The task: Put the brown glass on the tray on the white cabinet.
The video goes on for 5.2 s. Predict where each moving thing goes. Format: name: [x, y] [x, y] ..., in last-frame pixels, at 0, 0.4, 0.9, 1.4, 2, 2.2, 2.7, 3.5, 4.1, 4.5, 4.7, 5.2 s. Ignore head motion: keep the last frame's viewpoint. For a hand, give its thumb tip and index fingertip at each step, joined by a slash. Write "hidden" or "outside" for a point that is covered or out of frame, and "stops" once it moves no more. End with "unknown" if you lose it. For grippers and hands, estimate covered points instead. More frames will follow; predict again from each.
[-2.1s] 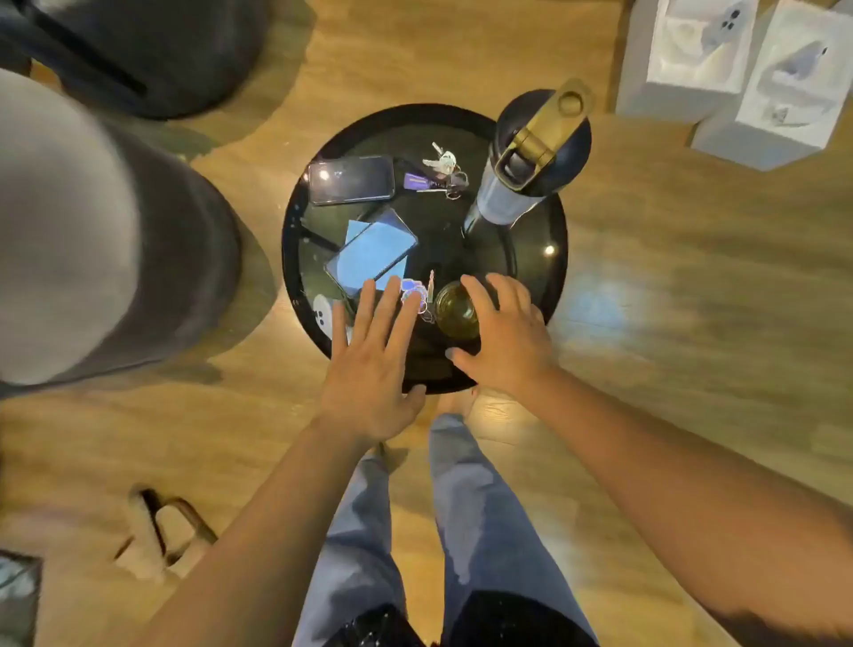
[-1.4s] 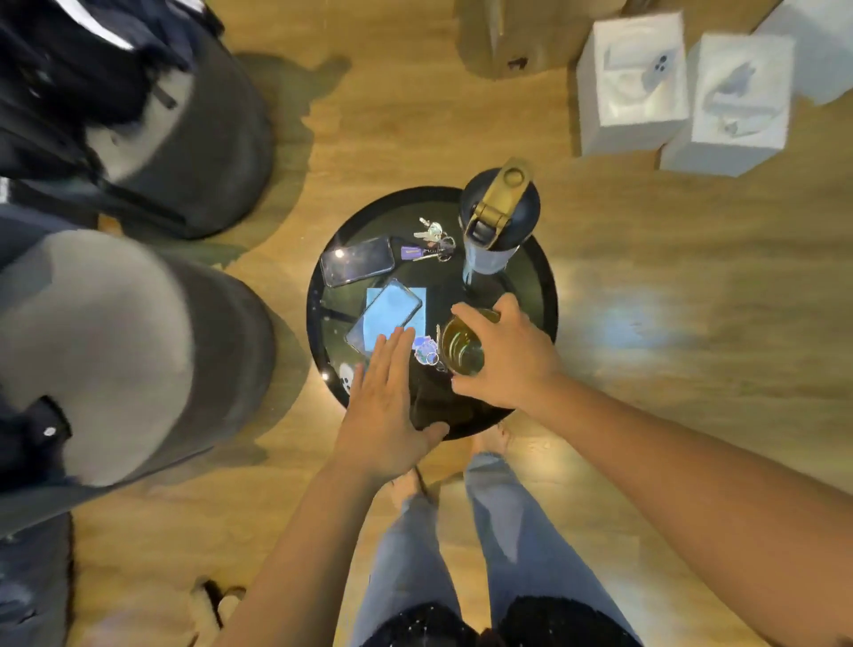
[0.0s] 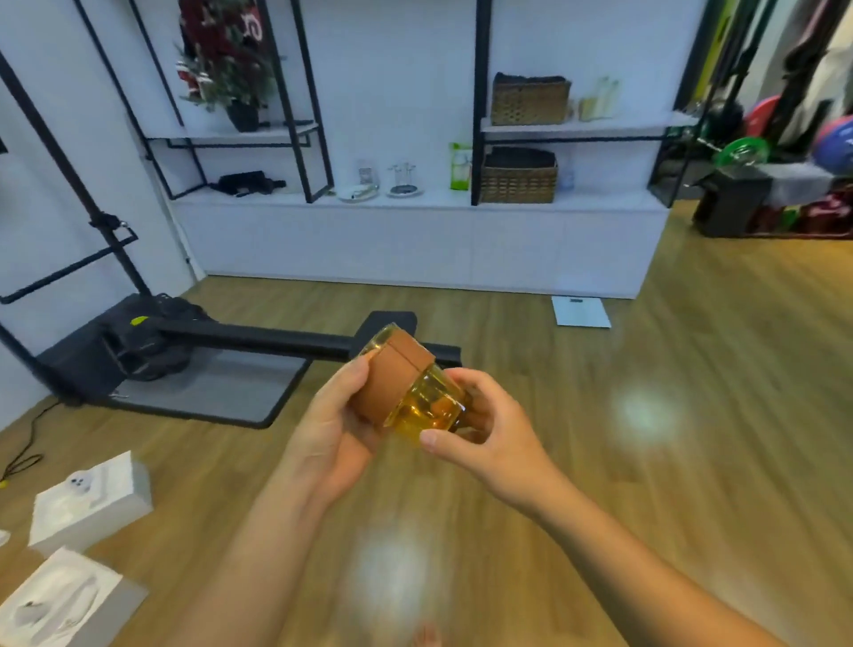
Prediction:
amber glass with brown sleeve: [411, 387] [523, 233] [567, 168] [536, 159] [484, 144] [459, 139] [418, 142] [393, 144] [395, 161] [395, 169] stops
left hand: [382, 358]/[406, 351] [512, 209]/[518, 214] [565, 154]/[557, 164] [541, 159]/[530, 165] [476, 134]/[484, 145] [457, 129]/[458, 141] [417, 138]/[418, 147] [392, 144]/[391, 142] [394, 159]/[393, 158] [394, 166]/[393, 165] stops
right hand: [426, 428]/[444, 371] [533, 253]/[545, 235] [581, 166]/[579, 170] [540, 141]/[540, 145] [475, 128]/[473, 136] [447, 126]/[445, 133] [410, 131]/[409, 141] [391, 151]/[392, 144] [393, 169]/[394, 162] [393, 176]/[395, 170] [394, 178]/[396, 172] [399, 180]/[403, 174]

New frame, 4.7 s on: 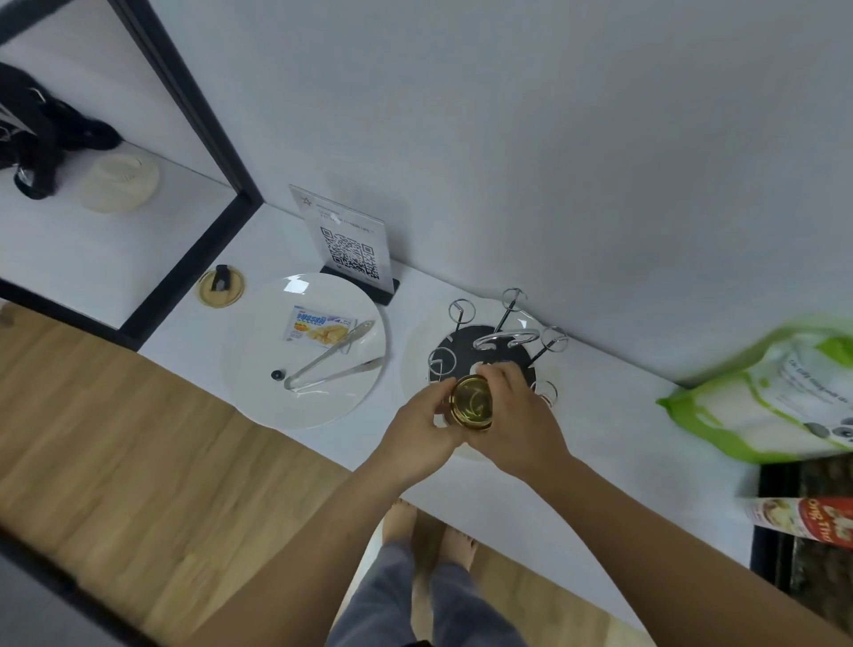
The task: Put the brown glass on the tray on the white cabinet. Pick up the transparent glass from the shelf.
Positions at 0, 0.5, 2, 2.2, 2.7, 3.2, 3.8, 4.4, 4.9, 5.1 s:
amber glass with brown sleeve: [472, 403] [489, 407] hidden hidden hidden hidden hidden hidden [487, 413] [487, 413]
left hand: [467, 428]/[472, 383] [486, 430]/[495, 388] [106, 389]/[53, 274] outside outside outside outside outside outside outside
right hand: [452, 434]/[475, 371] [474, 441]/[503, 384] [172, 373]/[155, 291] outside outside outside outside outside outside outside

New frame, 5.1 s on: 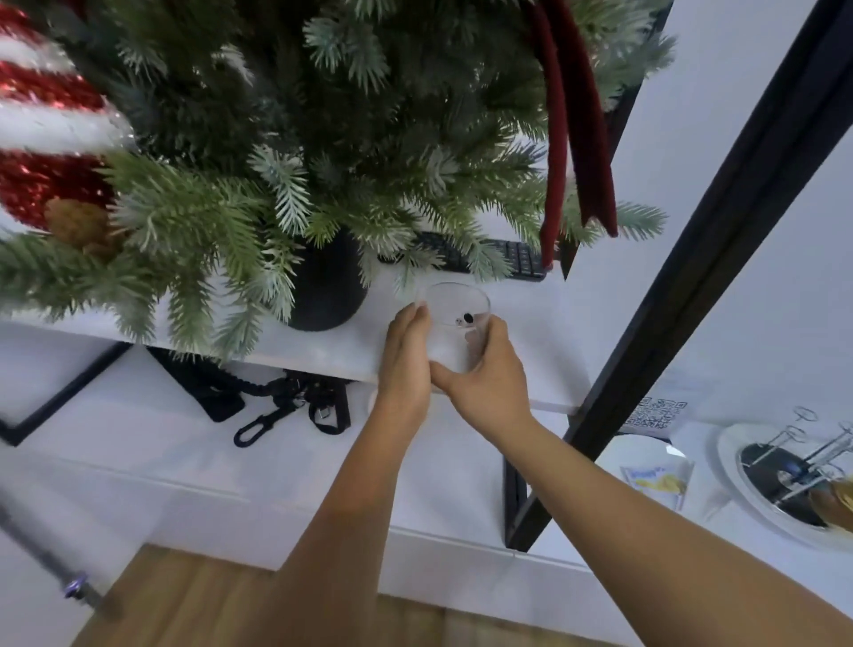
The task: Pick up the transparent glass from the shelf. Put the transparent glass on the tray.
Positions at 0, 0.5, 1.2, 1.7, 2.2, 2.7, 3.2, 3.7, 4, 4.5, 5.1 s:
clear glass with black dot print: [456, 327] [656, 457] outside outside outside outside outside [841, 430] [840, 431] outside hidden
left hand: [429, 309]/[430, 305] [609, 377]/[629, 374] outside outside outside outside outside [831, 402]/[816, 420] [831, 402]/[814, 421] outside/[852, 395] outside
right hand: [420, 369]/[464, 335] [671, 553]/[682, 425] outside outside outside outside outside [841, 448]/[833, 412] [844, 454]/[835, 416] outside outside

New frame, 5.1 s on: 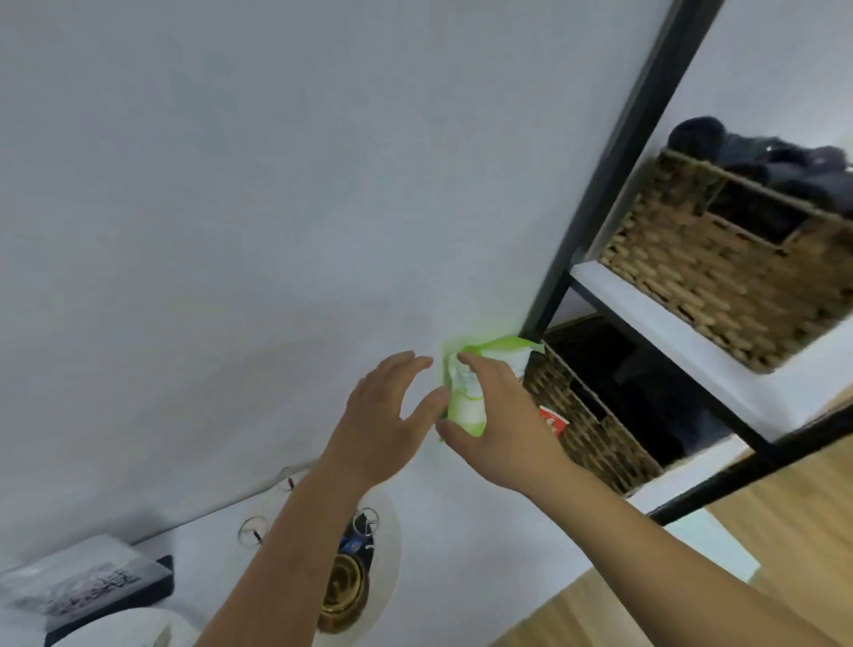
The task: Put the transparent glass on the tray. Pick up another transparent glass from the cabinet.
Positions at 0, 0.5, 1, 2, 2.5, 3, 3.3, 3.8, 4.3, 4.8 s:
left hand: [442, 389]/[435, 359] outside outside outside outside outside/[835, 221] outside outside outside outside
right hand: [438, 419]/[460, 350] outside outside outside outside outside outside outside outside outside

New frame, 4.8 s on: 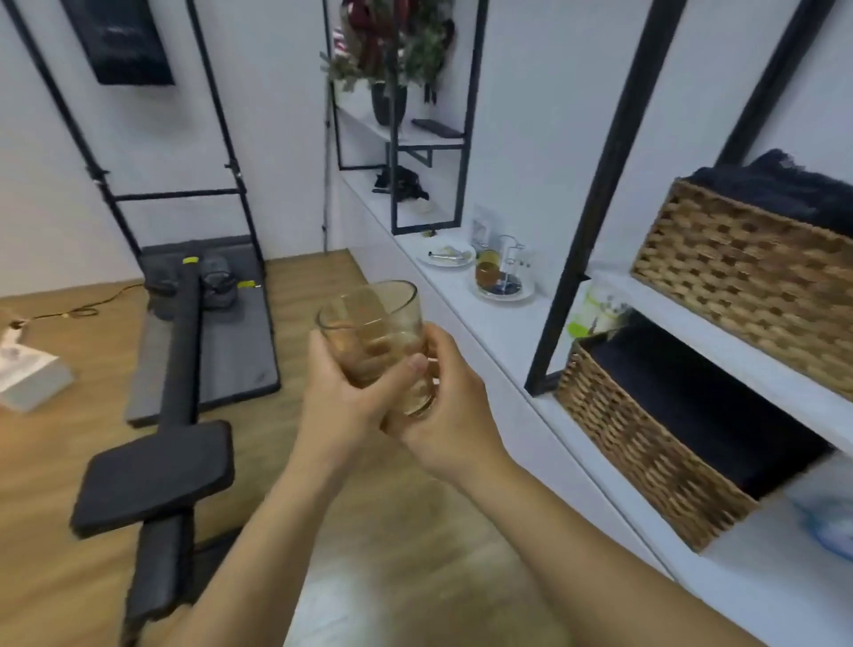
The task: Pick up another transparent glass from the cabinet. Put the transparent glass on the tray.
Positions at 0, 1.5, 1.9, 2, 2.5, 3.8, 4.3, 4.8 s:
yellow-tinted transparent glass: [377, 345] [343, 202] [352, 183] [347, 181] [330, 164] [457, 150] [487, 165] [505, 195]
left hand: [423, 369]/[369, 329] [365, 202]/[337, 193] [367, 186]/[348, 178] [363, 183]/[342, 176] [354, 167]/[326, 159] [461, 157]/[457, 152] [492, 163]/[495, 175] [503, 185]/[501, 202]
right hand: [368, 410]/[398, 330] [340, 227]/[356, 188] [348, 204]/[363, 177] [344, 201]/[359, 175] [335, 183]/[343, 162] [445, 161]/[464, 154] [474, 168]/[497, 164] [495, 188]/[515, 186]

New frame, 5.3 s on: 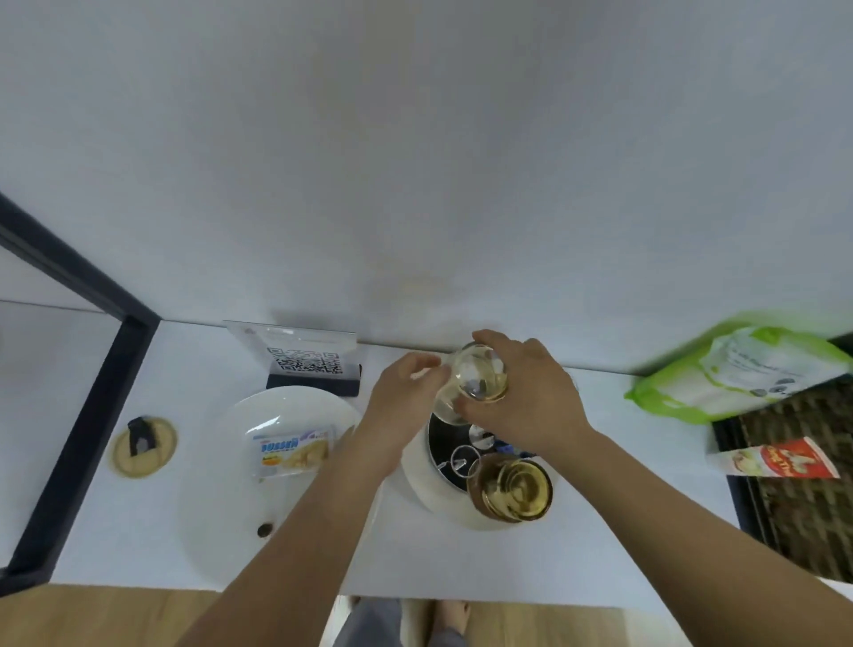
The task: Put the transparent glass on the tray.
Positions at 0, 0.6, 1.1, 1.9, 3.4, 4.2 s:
yellow-tinted transparent glass: [472, 380] [454, 395] [460, 393] stops
left hand: [447, 362]/[444, 358] [450, 381]/[450, 371] [446, 379]/[436, 367] [464, 417]/[463, 362] [473, 423]/[465, 366] [470, 416]/[459, 362]
right hand: [453, 397]/[471, 330] [448, 409]/[460, 367] [480, 378]/[502, 348] [499, 509]/[535, 456] [531, 423]/[566, 368] [532, 419]/[569, 372]

